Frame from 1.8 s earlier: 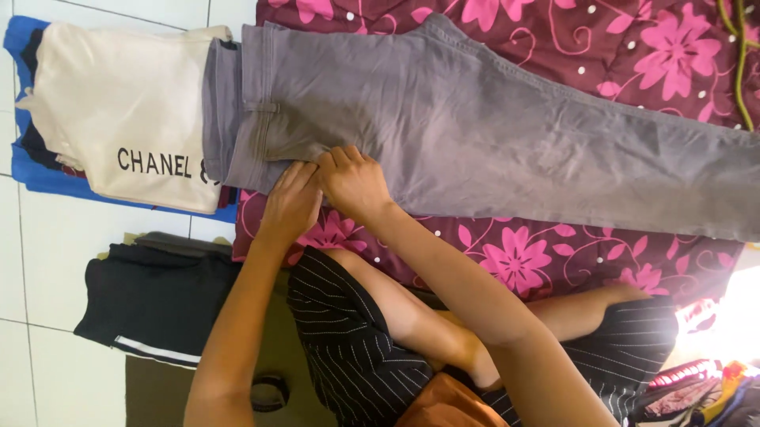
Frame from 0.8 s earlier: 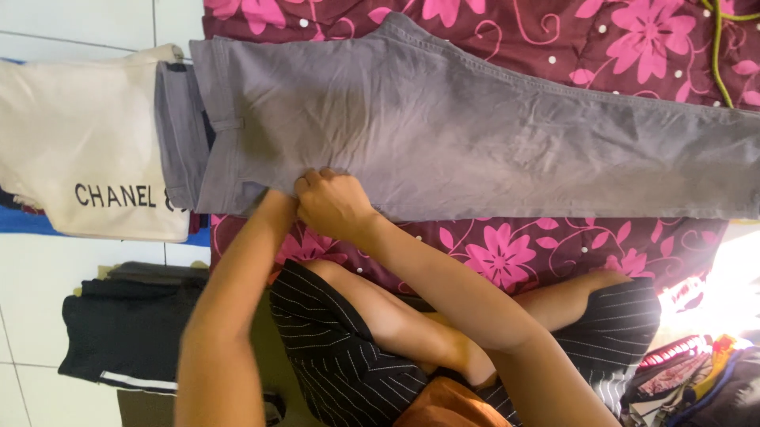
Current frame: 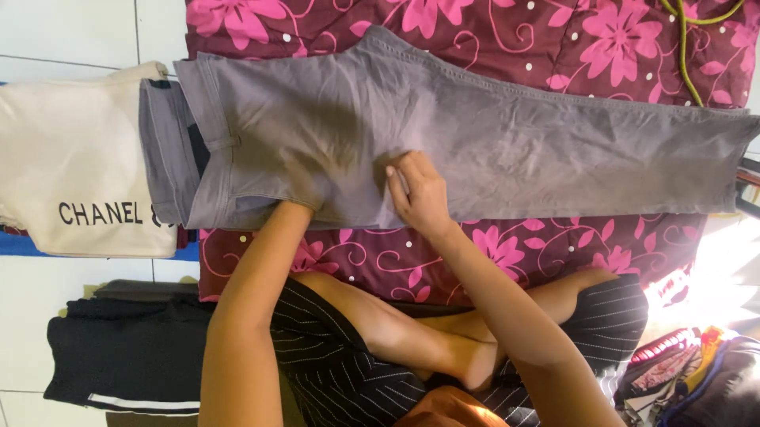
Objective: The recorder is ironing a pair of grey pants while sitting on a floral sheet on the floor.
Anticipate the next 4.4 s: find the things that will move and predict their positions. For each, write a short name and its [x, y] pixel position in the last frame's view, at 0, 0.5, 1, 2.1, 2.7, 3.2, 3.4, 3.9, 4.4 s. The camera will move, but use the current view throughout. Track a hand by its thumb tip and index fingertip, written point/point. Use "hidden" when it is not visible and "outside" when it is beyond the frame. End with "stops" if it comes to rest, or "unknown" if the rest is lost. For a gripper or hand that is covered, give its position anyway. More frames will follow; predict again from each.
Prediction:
grey pants: [458, 145] [471, 143] [470, 144] [494, 160] [494, 160] [544, 173] [641, 191] [491, 164] [488, 162]
left hand: [302, 212]/[301, 195] [309, 187]/[306, 177] [271, 216]/[267, 209] [337, 127]/[326, 82] [390, 114]/[380, 66] [442, 186]/[443, 144] [445, 187]/[445, 146] [384, 80]/[388, 48] [353, 52]/[351, 32]
right hand: [391, 169]/[391, 166] [398, 149]/[401, 120] [377, 156]/[383, 117] [398, 159]/[416, 112] [550, 183]/[575, 156] [662, 222]/[691, 230] [705, 211]/[713, 210] [655, 214]/[654, 214] [658, 209]/[689, 202]

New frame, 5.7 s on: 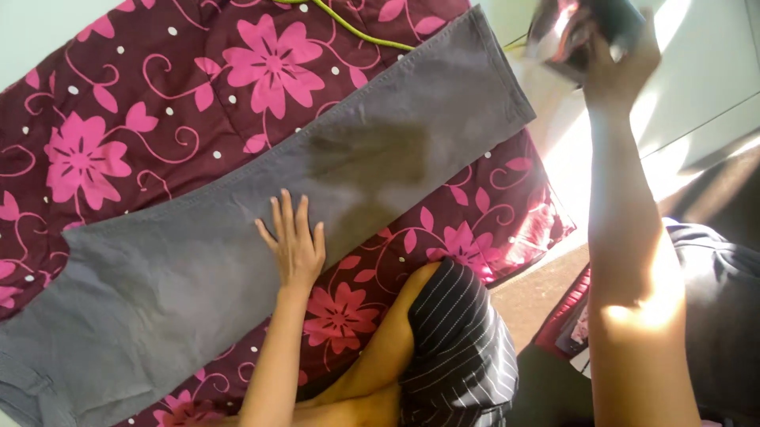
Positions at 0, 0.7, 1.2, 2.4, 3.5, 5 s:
yellow and grey iron: [582, 33] [471, 76] [482, 74] [404, 99] [324, 152] [426, 93]
left hand: [320, 224]/[300, 197] [340, 180]/[314, 148] [339, 181]/[313, 151] [293, 211]/[262, 185] [280, 281]/[252, 257] [321, 225]/[292, 200]
right hand: [595, 34]/[611, 15] [453, 78]/[487, 65] [463, 67]/[498, 59] [386, 102]/[418, 89] [314, 150]/[341, 126] [421, 96]/[451, 75]

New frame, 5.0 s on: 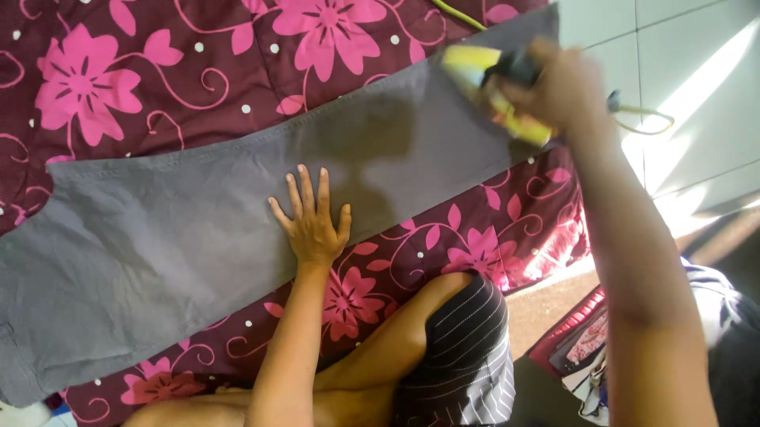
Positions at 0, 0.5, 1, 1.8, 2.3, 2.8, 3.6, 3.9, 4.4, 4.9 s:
yellow and grey iron: [511, 89] [442, 101] [399, 134] [425, 125] [470, 85] [491, 126] [554, 68] [555, 83] [590, 43] [420, 115]
left hand: [346, 202]/[321, 169] [345, 200]/[320, 166] [321, 226]/[288, 196] [319, 230]/[290, 203] [319, 228]/[288, 201] [319, 227]/[287, 200] [312, 232]/[281, 205] [314, 232]/[282, 206] [313, 231]/[280, 205] [308, 229]/[274, 204]
right hand: [497, 89]/[538, 75] [414, 94]/[458, 87] [374, 134]/[408, 124] [409, 120]/[442, 110] [456, 82]/[501, 77] [479, 135]/[523, 129] [538, 61]/[586, 47] [540, 67]/[579, 56] [593, 11]/[631, 7] [389, 128]/[427, 110]

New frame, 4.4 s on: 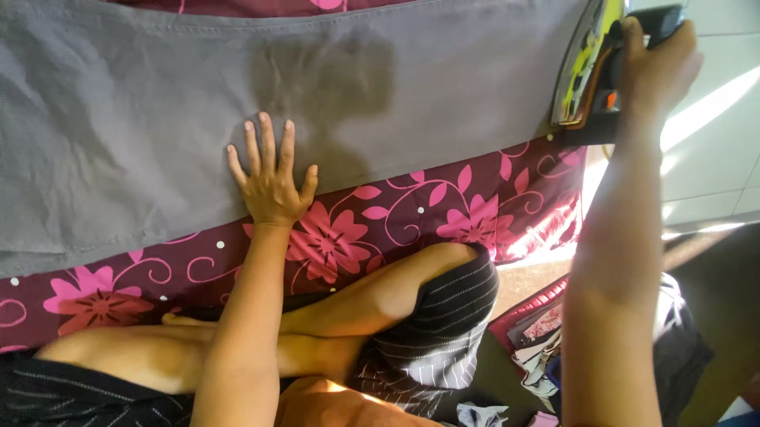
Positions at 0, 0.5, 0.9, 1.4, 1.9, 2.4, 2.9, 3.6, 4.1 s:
yellow and grey iron: [600, 65] [455, 76] [390, 101] [369, 99] [331, 95] [350, 118] [350, 118] [342, 113] [317, 92]
left hand: [314, 163]/[286, 122] [309, 159]/[280, 119] [305, 163]/[277, 121] [293, 170]/[261, 121] [202, 178]/[158, 137] [199, 175]/[157, 134] [204, 176]/[163, 136] [210, 172]/[163, 134] [154, 167]/[106, 124]
right hand: [626, 32]/[654, 38] [436, 71]/[482, 64] [369, 101]/[409, 89] [337, 106]/[376, 92] [292, 103]/[328, 86] outside [668, 47]/[665, 54] [295, 131]/[326, 106] [260, 101]/[299, 75]

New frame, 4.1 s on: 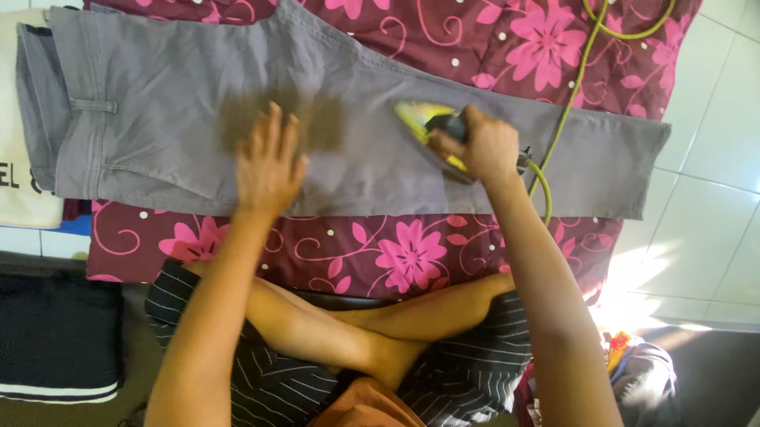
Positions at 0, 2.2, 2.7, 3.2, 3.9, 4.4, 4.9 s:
grey pants: [350, 128] [336, 96] [358, 94] [266, 75] [349, 114] [320, 103] [304, 95]
yellow and grey iron: [449, 136] [274, 36] [205, 19] [205, 60] [309, 158] [204, 127] [187, 128]
left hand: [307, 158]/[292, 114] [102, 15]/[90, 10] [87, 8]/[78, 4] [7, 7]/outside [91, 113]/[80, 118] [88, 166]/[66, 163] [93, 178]/[64, 164]
right hand: [431, 131]/[468, 122] [232, 25]/[273, 7] [156, 17]/outside [156, 62]/[177, 25] [263, 173]/[294, 145] [156, 141]/[187, 113] [134, 146]/[162, 111]

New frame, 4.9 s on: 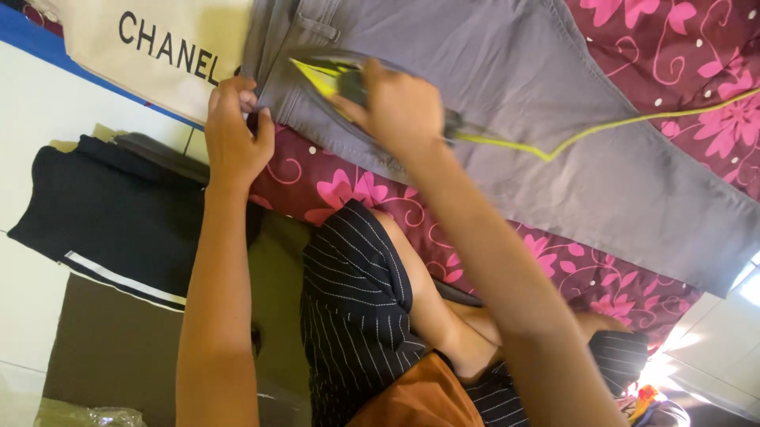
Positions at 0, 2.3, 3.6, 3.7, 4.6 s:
yellow and grey iron: [362, 95] [391, 32] [387, 104] [381, 89] [384, 95]
left hand: [262, 107]/[249, 84] [258, 98]/[243, 79] [287, 42]/[272, 45] [286, 42]/[270, 44] [278, 44]/[264, 13]
right hand: [333, 101]/[370, 78] [364, 5]/[397, 14] [364, 104]/[399, 81] [362, 81]/[402, 75] [363, 95]/[403, 79]

